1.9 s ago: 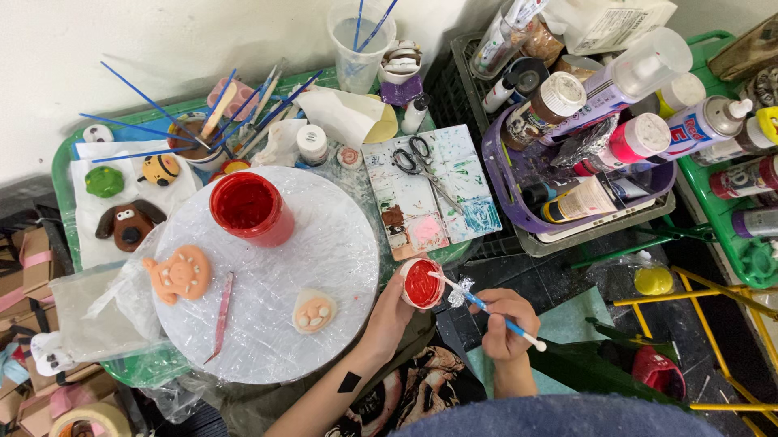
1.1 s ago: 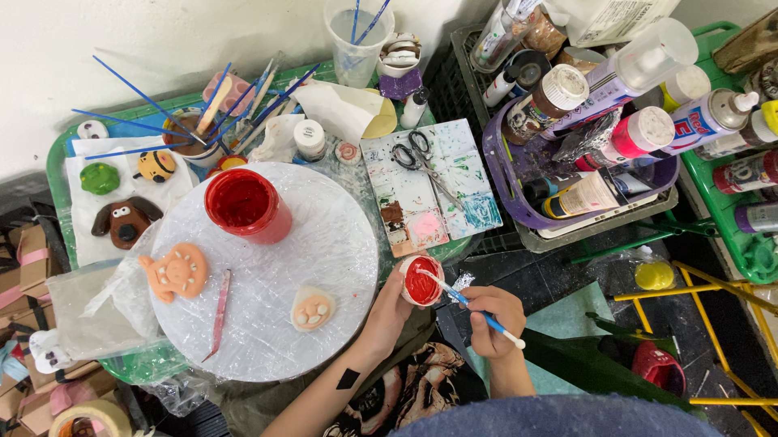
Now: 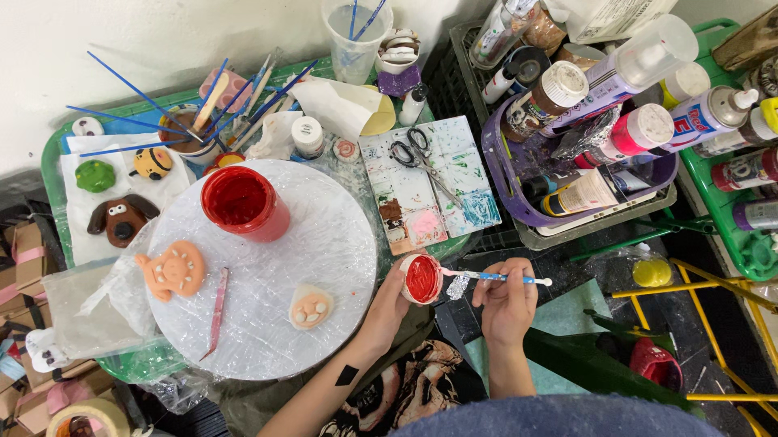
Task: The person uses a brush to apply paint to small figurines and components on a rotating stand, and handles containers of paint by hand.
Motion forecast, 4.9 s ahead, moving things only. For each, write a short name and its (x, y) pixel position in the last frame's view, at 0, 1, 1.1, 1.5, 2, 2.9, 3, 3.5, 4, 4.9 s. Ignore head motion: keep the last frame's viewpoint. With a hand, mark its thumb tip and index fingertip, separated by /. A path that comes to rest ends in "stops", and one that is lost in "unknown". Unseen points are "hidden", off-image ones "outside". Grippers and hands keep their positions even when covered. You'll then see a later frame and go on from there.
blue and white paintbrush: (495, 277) (467, 247) (463, 253) (463, 248) (471, 240) (465, 243) (469, 238) (473, 240) (465, 247) (468, 249)
white paint jar lid: (421, 279) (410, 285) stops
left hand: (399, 268)/(423, 254) (390, 272)/(406, 257) (391, 272)/(405, 257) (390, 273)/(407, 260) (384, 274)/(404, 260) stops
right hand: (520, 269)/(505, 273) (469, 244)/(467, 240) (458, 249)/(457, 244) (462, 244)/(459, 239) (470, 233)/(465, 234) (463, 235)/(457, 236) (467, 233)/(464, 234) (471, 230)/(464, 234) (461, 241)/(458, 241) (467, 243)/(462, 245)

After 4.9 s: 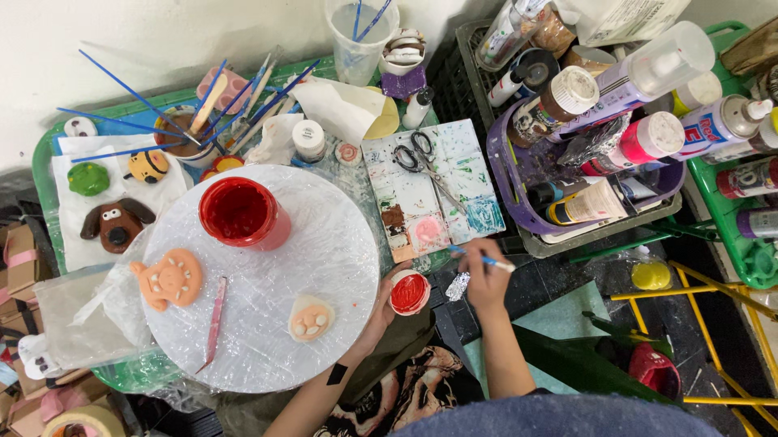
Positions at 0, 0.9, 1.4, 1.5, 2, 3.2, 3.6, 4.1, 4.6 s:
blue and white paintbrush: (472, 255) (479, 248) (474, 250) (484, 241) (478, 242) (471, 243) (478, 240) (473, 243) (481, 238)
right hand: (471, 249)/(466, 251) (477, 238)/(471, 241) (473, 242)/(466, 245) (484, 233)/(477, 235) (477, 236)/(471, 236) (469, 238)/(461, 240) (477, 236)/(469, 235) (474, 239)/(465, 237) (482, 229)/(471, 233)

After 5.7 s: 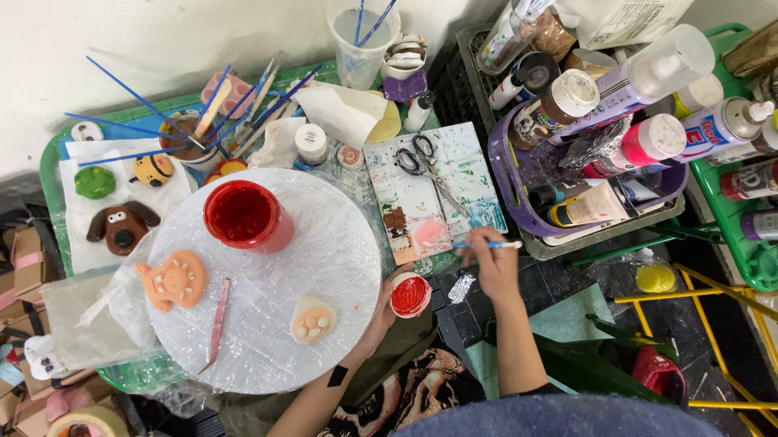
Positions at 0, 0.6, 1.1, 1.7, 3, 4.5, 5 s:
blue and white paintbrush: (477, 244) (477, 241) (468, 254) (479, 253) (475, 252) (385, 275) (460, 242)
white paint jar lid: (408, 295) (409, 295) (408, 294) (438, 322) (229, 210) (232, 226) (238, 214)
red paint jar: (248, 217) (248, 217) (248, 217) (248, 217) (261, 221) (273, 220) (271, 215)
left hand: (388, 283)/(409, 268) (387, 280)/(411, 268) (386, 282)/(410, 267) (426, 314)/(437, 292) (264, 241)/(181, 167) (273, 254)/(191, 196) (279, 255)/(198, 187)
right hand: (474, 237)/(466, 243) (478, 241)/(483, 240) (466, 259)/(471, 255) (480, 259)/(485, 253) (500, 244)/(489, 251) (410, 252)/(401, 269) (480, 240)/(473, 242)

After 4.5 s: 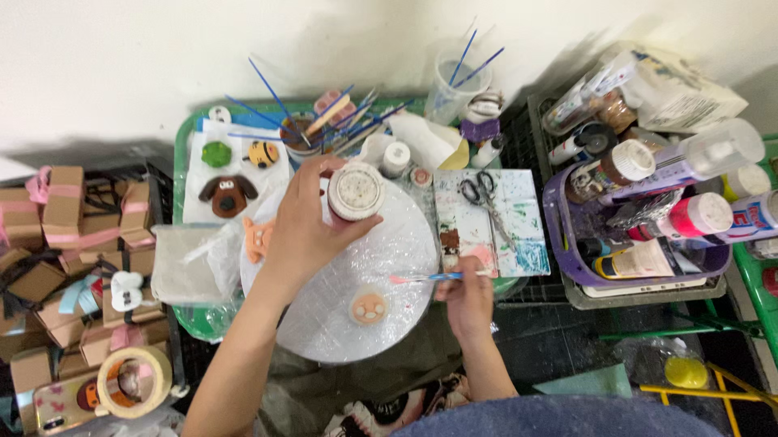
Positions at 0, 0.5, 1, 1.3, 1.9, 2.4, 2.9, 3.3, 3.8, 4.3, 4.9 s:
blue and white paintbrush: (442, 277) (507, 269) (512, 273) (520, 274) (519, 281) stops
white paint jar lid: (356, 191) (357, 188) (361, 188) (362, 185) (378, 198) (441, 231) (437, 234) (427, 231) (443, 204) (434, 208) (471, 228)
red paint jar: (351, 212) (349, 210) (348, 212) (347, 212) (343, 208) (393, 223) (401, 234) (391, 233) (412, 207) (403, 208) (428, 225)
left hand: (377, 222)/(337, 160) (375, 227)/(332, 160) (378, 226)/(343, 168) (377, 223)/(344, 168) (381, 229)/(353, 170) (397, 239)/(408, 202) (402, 263)/(417, 212) (398, 264)/(406, 210) (402, 224)/(421, 177) (394, 229)/(415, 185) (432, 253)/(449, 200)
right hand: (468, 261)/(457, 275) (528, 271)/(520, 273) (529, 272)/(523, 272) (534, 274)/(529, 277) (540, 288)/(564, 290) (446, 262)/(459, 214) (425, 259)/(433, 208) (417, 257)/(418, 210) (438, 205)/(433, 166) (448, 200)/(427, 182) (456, 262)/(474, 202)

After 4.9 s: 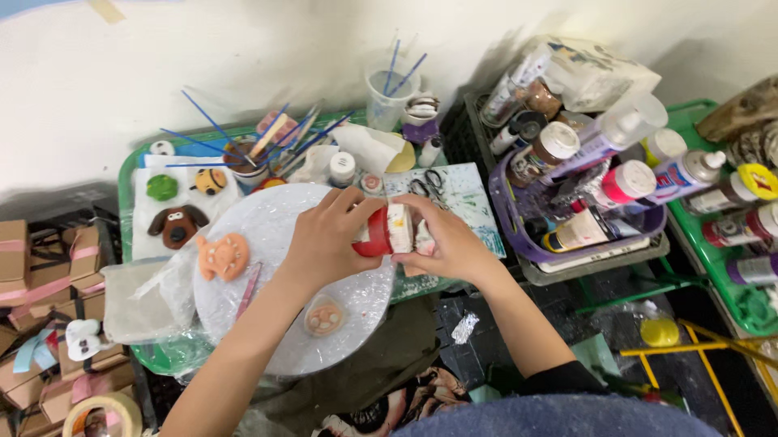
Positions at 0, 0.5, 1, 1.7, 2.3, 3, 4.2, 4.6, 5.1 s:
white paint jar lid: (399, 228) (564, 214) (596, 170) (580, 176) (569, 176) stops
red paint jar: (370, 231) (528, 211) (565, 184) (554, 194) (549, 195) (540, 192) stops
left hand: (375, 257)/(381, 205) (538, 232)/(567, 183) (591, 201)/(593, 157) (583, 203)/(576, 166) (579, 205)/(561, 167) (360, 333)/(351, 306) (220, 409)/(199, 428) (290, 391)/(294, 375) (431, 320)/(437, 305)
right hand: (397, 262)/(404, 203) (570, 211)/(587, 186) (616, 179)/(632, 162) (575, 170)/(611, 178) (560, 181)/(599, 178) (372, 239)/(368, 229) (290, 385)/(274, 348) (402, 300)/(402, 282) (483, 279)/(487, 270)

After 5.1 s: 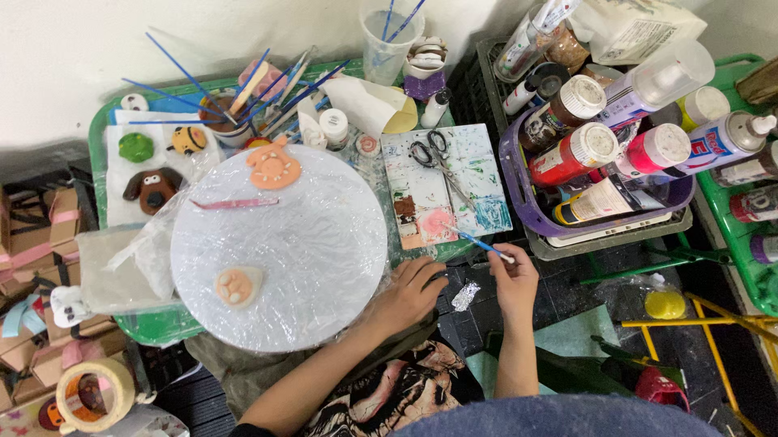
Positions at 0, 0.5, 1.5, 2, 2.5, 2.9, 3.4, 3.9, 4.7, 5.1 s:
blue and white paintbrush: (480, 244) (490, 228) (489, 224) (494, 223) (478, 223) (472, 222) (487, 230) (486, 241) (481, 251) (486, 255)
left hand: (434, 298)/(442, 283) (424, 268)/(416, 245) (431, 261)/(412, 228) (429, 262)/(413, 242) stops
right hand: (491, 254)/(497, 245) (517, 227)/(512, 229) (502, 225)/(495, 225) (505, 221)/(498, 222) (493, 221)/(486, 220) (492, 221)/(486, 220) (486, 227)/(497, 225) (488, 235)/(490, 240) (478, 251)/(477, 246) (477, 251)/(476, 246)

